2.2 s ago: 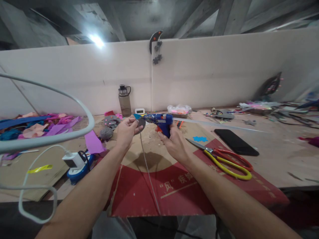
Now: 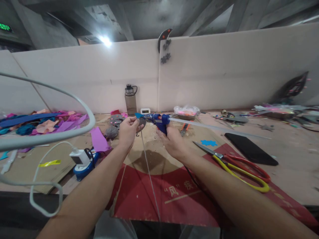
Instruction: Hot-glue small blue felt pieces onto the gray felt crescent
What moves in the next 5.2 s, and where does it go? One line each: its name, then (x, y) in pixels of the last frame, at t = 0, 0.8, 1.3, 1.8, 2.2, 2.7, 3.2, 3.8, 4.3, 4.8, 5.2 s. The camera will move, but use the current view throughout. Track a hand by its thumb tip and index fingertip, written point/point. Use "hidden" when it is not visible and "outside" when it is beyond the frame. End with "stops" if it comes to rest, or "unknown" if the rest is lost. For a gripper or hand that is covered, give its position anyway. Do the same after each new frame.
gray felt crescent with blue tip: (142, 122) (142, 122) (142, 122) (142, 122) (142, 122) (141, 122) (142, 122) (143, 121) (142, 119) (149, 122) (153, 126)
blue hot glue gun: (160, 121) (159, 122) (161, 121) (162, 121) (160, 122) (158, 123) (162, 121) (169, 121) (165, 132) (166, 133) (168, 135)
left hand: (141, 118)/(139, 119) (142, 118)/(140, 120) (141, 118)/(139, 119) (140, 118)/(138, 119) (141, 118)/(139, 118) (141, 118)/(140, 119) (141, 118)/(139, 119) (139, 118)/(137, 119) (141, 119)/(139, 119) (148, 123)/(147, 122) (152, 123)/(150, 124)
right hand: (158, 129)/(156, 125) (158, 130)/(155, 127) (159, 129)/(157, 124) (160, 128)/(158, 124) (159, 129)/(157, 124) (156, 131)/(154, 124) (160, 129)/(158, 131) (164, 124)/(163, 124) (165, 134)/(169, 135) (153, 126)/(155, 127) (159, 124)/(160, 125)

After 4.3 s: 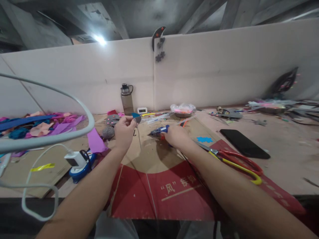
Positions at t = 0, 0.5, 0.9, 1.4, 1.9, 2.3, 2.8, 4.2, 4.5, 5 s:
gray felt crescent with blue tip: (138, 119) (145, 122) (149, 126) (151, 126) (151, 129) (152, 129) (150, 130) (152, 127) (152, 128) (149, 126)
left hand: (136, 119)/(134, 119) (143, 123)/(143, 122) (148, 123)/(145, 124) (149, 124)/(147, 125) (149, 125)/(148, 125) (150, 125)/(151, 125) (149, 125)/(150, 126) (156, 130)/(151, 126) (153, 126)/(150, 123) (149, 124)/(148, 123)
right hand: (162, 133)/(165, 134) (148, 126)/(151, 127) (155, 123)/(155, 125) (156, 123)/(154, 123) (155, 123)/(155, 125) (155, 124)/(156, 126) (155, 124)/(157, 127) (155, 126)/(155, 128) (155, 125)/(151, 125) (153, 128)/(144, 123)

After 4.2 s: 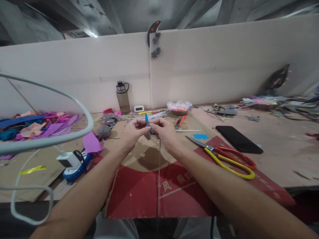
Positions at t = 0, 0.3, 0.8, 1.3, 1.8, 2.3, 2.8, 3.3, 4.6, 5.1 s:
gray felt crescent with blue tip: (148, 125) (148, 126) (145, 124) (144, 125) (144, 124) (132, 119) (130, 120) (131, 120) (127, 117) (133, 121)
blue hot glue gun: (153, 133) (153, 133) (153, 133) (153, 133) (153, 133) (153, 133) (153, 133) (153, 133) (157, 129) (156, 112)
left hand: (152, 127)/(146, 124) (149, 124)/(146, 121) (145, 122)/(144, 121) (144, 120)/(140, 122) (143, 119)/(140, 123) (129, 115)/(127, 118) (123, 115)/(121, 117) (126, 115)/(123, 117) (123, 113)/(122, 116) (129, 116)/(127, 119)
right hand: (151, 124)/(151, 126) (151, 123)/(147, 123) (148, 126)/(140, 121) (147, 128)/(139, 122) (148, 127)/(139, 123) (144, 132)/(141, 134) (154, 121)/(158, 123) (155, 122)/(159, 124) (162, 136)/(162, 136) (154, 123)/(153, 116)

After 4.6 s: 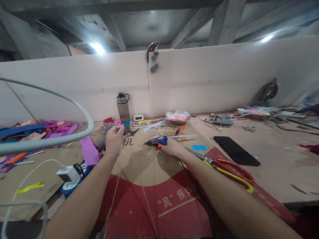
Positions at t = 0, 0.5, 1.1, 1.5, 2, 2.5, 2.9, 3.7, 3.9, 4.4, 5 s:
gray felt crescent with blue tip: (128, 129) (134, 133) (136, 133) (136, 133) (136, 133) (135, 133) (133, 132) (142, 136) stops
blue hot glue gun: (158, 141) (158, 128) (152, 133) (151, 133) (152, 133) (154, 131) (159, 130) (155, 143) stops
left hand: (125, 126)/(124, 128) (131, 129)/(129, 131) (132, 129)/(131, 132) (133, 129)/(132, 132) (133, 130)/(132, 132) (132, 129)/(131, 132) (130, 129)/(129, 131) (140, 132)/(137, 136) (142, 133)/(139, 136) stops
right hand: (162, 147)/(162, 147) (155, 137)/(154, 130) (152, 141)/(149, 138) (151, 142)/(149, 138) (153, 141)/(151, 140) (155, 140)/(153, 139) (157, 139)/(156, 136) (153, 141)/(145, 138) (152, 141)/(145, 138) (151, 142)/(143, 137) (154, 138)/(152, 134)

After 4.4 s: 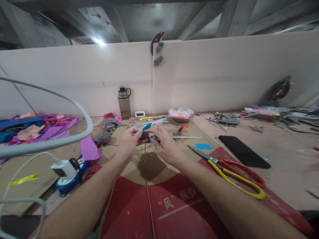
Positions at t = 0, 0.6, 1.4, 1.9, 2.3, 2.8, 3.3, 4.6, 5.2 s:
gray felt crescent with blue tip: (145, 133) (145, 132) (147, 132) (148, 134) (149, 134) (150, 134) (149, 137) (154, 140) (151, 139)
left hand: (145, 129)/(142, 133) (143, 128)/(140, 132) (145, 131)/(143, 133) (146, 130)/(143, 133) (147, 130)/(143, 133) (148, 131)/(144, 134) (147, 131)/(145, 134) (155, 140)/(157, 134) (153, 136)/(151, 136)
right hand: (152, 138)/(144, 133) (155, 134)/(153, 129) (151, 133)/(153, 137) (154, 131)/(155, 134) (155, 130)/(155, 133) (154, 131)/(154, 133) (153, 134)/(154, 136) (151, 133)/(157, 128) (152, 135)/(156, 128)

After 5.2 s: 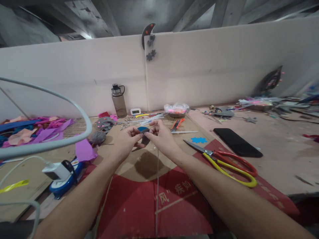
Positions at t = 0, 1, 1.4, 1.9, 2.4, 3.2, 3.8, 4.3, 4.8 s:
gray felt crescent with blue tip: (145, 136) (142, 131) (135, 129) (131, 127) (129, 127) (132, 128) stops
blue hot glue gun: (149, 136) (149, 136) (149, 136) (155, 137) (163, 115) (147, 128) (147, 128) (149, 127) (151, 126)
left hand: (146, 133)/(145, 133) (143, 130)/(140, 129) (130, 123)/(126, 125) (123, 122)/(120, 123) (126, 123)/(123, 125) (131, 125)/(128, 126) stops
right hand: (146, 133)/(149, 125) (147, 130)/(151, 124) (151, 130)/(154, 133) (160, 143)/(163, 143) (159, 129)/(160, 123) (145, 135)/(145, 135) (145, 136)/(146, 136) (146, 134)/(147, 134) (148, 134)/(150, 135)

